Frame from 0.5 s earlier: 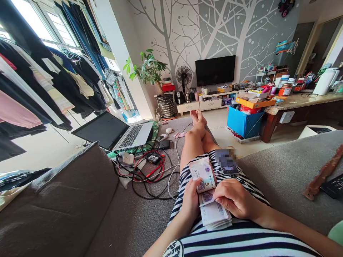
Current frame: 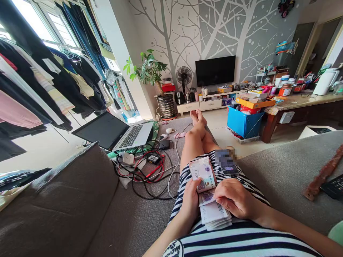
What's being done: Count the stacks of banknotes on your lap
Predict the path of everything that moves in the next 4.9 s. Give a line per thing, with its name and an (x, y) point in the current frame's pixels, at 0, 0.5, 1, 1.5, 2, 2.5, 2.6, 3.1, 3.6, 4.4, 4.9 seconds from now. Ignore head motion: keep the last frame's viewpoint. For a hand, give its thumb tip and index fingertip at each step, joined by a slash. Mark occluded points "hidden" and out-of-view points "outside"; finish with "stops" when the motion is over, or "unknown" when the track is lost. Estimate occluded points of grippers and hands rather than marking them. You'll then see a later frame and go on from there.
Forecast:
right hand: (219, 202)/(216, 202) (219, 204)/(217, 205) (221, 196)/(221, 198) (213, 180)/(222, 187) (215, 196)/(216, 198) (218, 199)/(216, 201) (218, 198)/(216, 200) (218, 199)/(216, 202) (218, 200)/(217, 203) (215, 180)/(222, 187) (215, 191)/(218, 194)

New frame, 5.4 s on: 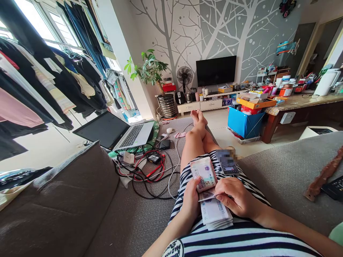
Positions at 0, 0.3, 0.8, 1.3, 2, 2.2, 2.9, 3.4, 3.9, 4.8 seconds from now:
left hand: (202, 175)/(204, 170) (203, 174)/(203, 168) (203, 176)/(205, 171) (203, 177)/(207, 176) stops
right hand: (219, 198)/(217, 200) (220, 199)/(218, 202) (220, 200)/(219, 204) (220, 203)/(219, 205) (216, 179)/(222, 186) (213, 179)/(222, 186) (214, 179)/(219, 183) (216, 195)/(216, 196) (217, 200)/(214, 200) (220, 203)/(217, 206)

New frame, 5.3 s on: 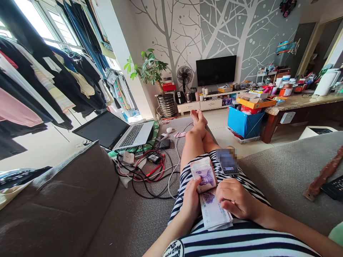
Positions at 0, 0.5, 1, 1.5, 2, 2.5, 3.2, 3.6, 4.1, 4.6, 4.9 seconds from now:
right hand: (222, 204)/(221, 206) (214, 179)/(222, 187) (216, 193)/(217, 197) (216, 202)/(215, 204) (216, 203)/(215, 205) (218, 205)/(217, 208) (217, 189)/(224, 193) (215, 179)/(223, 185) (218, 192)/(218, 196) (218, 198)/(217, 200) (218, 198)/(217, 201)

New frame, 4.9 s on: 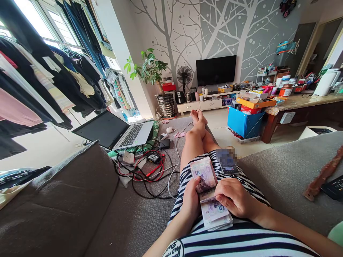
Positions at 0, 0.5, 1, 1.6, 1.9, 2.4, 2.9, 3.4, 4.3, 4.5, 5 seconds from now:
left hand: (201, 176)/(204, 170) (201, 177)/(206, 175) (200, 177)/(206, 176) (203, 179)/(206, 173) (206, 180)/(207, 175) (203, 179)/(205, 177) (201, 177)/(204, 177) (201, 176)/(203, 174) (201, 177)/(205, 175) stops
right hand: (218, 198)/(217, 201) (219, 199)/(218, 201) (219, 199)/(218, 202) (218, 182)/(224, 190) (215, 180)/(224, 187) (215, 178)/(219, 183) (216, 190)/(219, 193) (220, 191)/(216, 194) (221, 193)/(218, 198) (224, 199)/(218, 201) (216, 181)/(224, 188)

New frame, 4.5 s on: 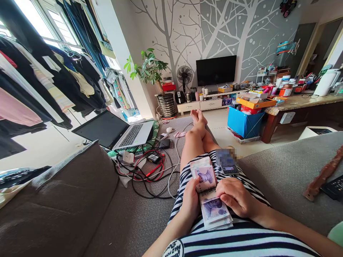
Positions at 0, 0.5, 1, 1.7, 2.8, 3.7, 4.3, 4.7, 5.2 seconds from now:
right hand: (224, 199)/(218, 201) (216, 181)/(224, 188) (217, 186)/(220, 192) (218, 192)/(217, 195) (222, 200)/(220, 204) (217, 184)/(220, 190) (218, 191)/(217, 195) (218, 192)/(217, 195) (220, 193)/(218, 198)

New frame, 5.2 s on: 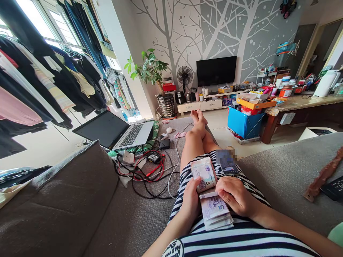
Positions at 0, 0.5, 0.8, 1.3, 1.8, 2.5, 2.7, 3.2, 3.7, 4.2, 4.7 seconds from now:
right hand: (220, 193)/(218, 198) (221, 195)/(218, 199) (223, 195)/(220, 200) (216, 180)/(223, 187) (217, 190)/(218, 194) (219, 191)/(217, 195) (219, 191)/(217, 195) (220, 193)/(216, 197) (225, 202)/(220, 204) (215, 179)/(223, 187) (213, 174)/(220, 181)

